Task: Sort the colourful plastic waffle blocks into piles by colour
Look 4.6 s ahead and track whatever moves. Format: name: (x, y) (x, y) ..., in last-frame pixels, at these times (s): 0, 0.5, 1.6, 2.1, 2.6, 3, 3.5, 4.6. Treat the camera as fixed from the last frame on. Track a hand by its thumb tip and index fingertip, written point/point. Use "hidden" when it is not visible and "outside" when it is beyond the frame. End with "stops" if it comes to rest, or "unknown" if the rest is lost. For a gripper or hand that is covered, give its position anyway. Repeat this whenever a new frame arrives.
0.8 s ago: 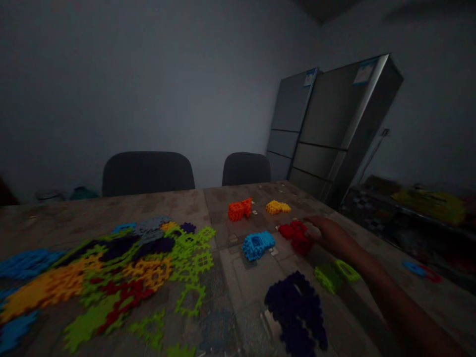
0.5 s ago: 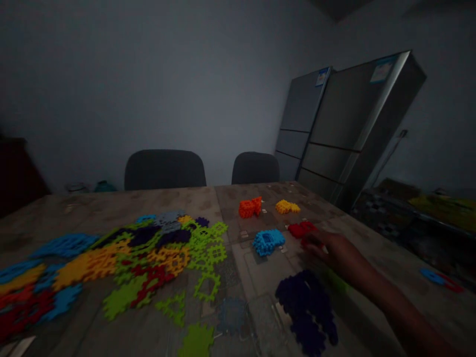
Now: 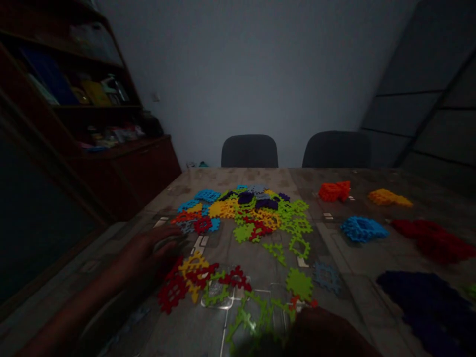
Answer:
red triangular waffle block: (237, 278) (232, 281) (246, 271) (247, 277) (260, 262) (255, 260) (241, 268) (242, 269)
red triangular waffle block: (204, 275) (204, 275) (214, 280) (215, 277) (238, 267) (238, 269) (237, 279) (241, 279)
left hand: (179, 244)/(183, 234) (187, 262)/(198, 254) (210, 288)/(219, 273) (217, 285)/(224, 264) (235, 265)/(236, 244) (235, 287)/(242, 279) (221, 270)/(229, 273) (235, 304)/(239, 278)
right hand: (294, 336)/(291, 355) (241, 289)/(234, 279) (259, 276)/(245, 268) (263, 281)/(251, 273) (271, 268)/(268, 263) (265, 268)/(259, 261) (256, 273)/(243, 268) (253, 267)/(246, 256)

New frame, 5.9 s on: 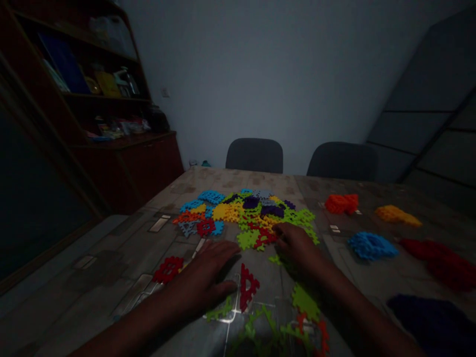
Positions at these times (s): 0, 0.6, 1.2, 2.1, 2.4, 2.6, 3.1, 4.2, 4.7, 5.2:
red triangular waffle block: (263, 238) (268, 238) (246, 255) (245, 261) (250, 271) (252, 267) (246, 282) (246, 282) (249, 284) (249, 284)
left hand: (228, 283)/(240, 252) (261, 237)/(267, 238) (243, 249)/(246, 249) (244, 255)/(245, 254) (250, 266)/(244, 254) (249, 255)/(247, 254) (246, 270)/(246, 266) (232, 301)/(240, 307) (232, 296)/(243, 303) (232, 300)/(243, 308)
right hand: (280, 242)/(274, 238) (287, 233)/(279, 231) (284, 236)/(276, 234) (266, 248)/(259, 245) (260, 267)/(258, 266) (261, 266)/(266, 262) (254, 281)/(260, 289) (258, 290)/(249, 280) (275, 260)/(267, 256) (265, 235)/(264, 236)

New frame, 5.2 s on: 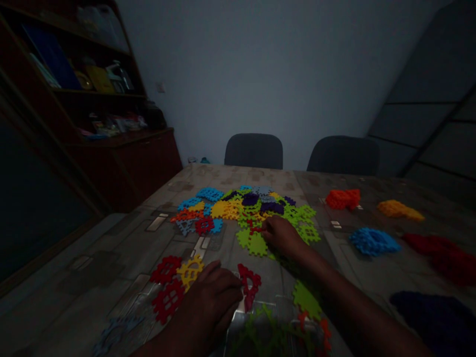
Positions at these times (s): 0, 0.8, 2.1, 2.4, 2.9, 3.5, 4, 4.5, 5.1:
red triangular waffle block: (249, 287) (249, 287) (249, 287) (249, 287) (249, 287) (248, 286) (248, 292) (243, 273) (240, 272)
red triangular waffle block: (257, 227) (249, 222) (264, 225) (268, 242) (254, 270) (246, 282) (247, 290) (242, 271) (239, 271)
left hand: (231, 299)/(243, 308) (233, 300)/(244, 308) (224, 281)/(235, 282) (224, 281)/(235, 285) (224, 282)/(234, 285) (230, 296)/(243, 297) (223, 285)/(233, 291) (222, 283)/(231, 288) (206, 257)/(215, 260)
right hand: (265, 232)/(264, 233) (249, 225)/(254, 224) (270, 224)/(268, 224) (281, 233)/(278, 236) (251, 252)/(241, 256) (263, 285)/(248, 279) (244, 329)/(235, 278) (245, 297)/(244, 274) (253, 281)/(245, 275)

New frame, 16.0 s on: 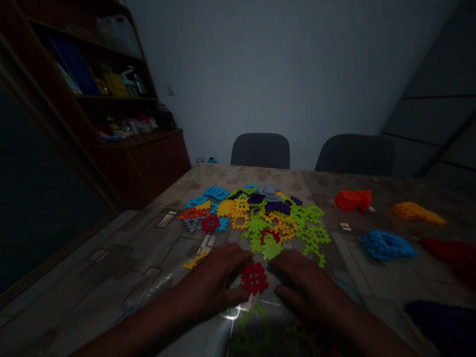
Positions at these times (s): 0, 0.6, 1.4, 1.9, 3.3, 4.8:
red square window waffle block: (254, 279) (253, 281) (299, 313) (308, 305) (249, 292) (256, 282)
red square waffle block: (254, 282) (253, 283) (299, 316) (307, 308) (249, 295) (256, 285)
red waffle block with round hole: (210, 224) (210, 223) (212, 223) (213, 222) (249, 288) (256, 280)
left hand: (244, 295)/(253, 259) (207, 233)/(210, 216) (236, 239)/(245, 225) (236, 249)/(245, 238) (243, 309)/(258, 249) (232, 286)/(245, 261)
right hand: (282, 290)/(266, 271) (264, 291)/(249, 272) (303, 318)/(289, 297) (311, 320)/(295, 285) (268, 291)/(255, 282) (272, 291)/(244, 270)

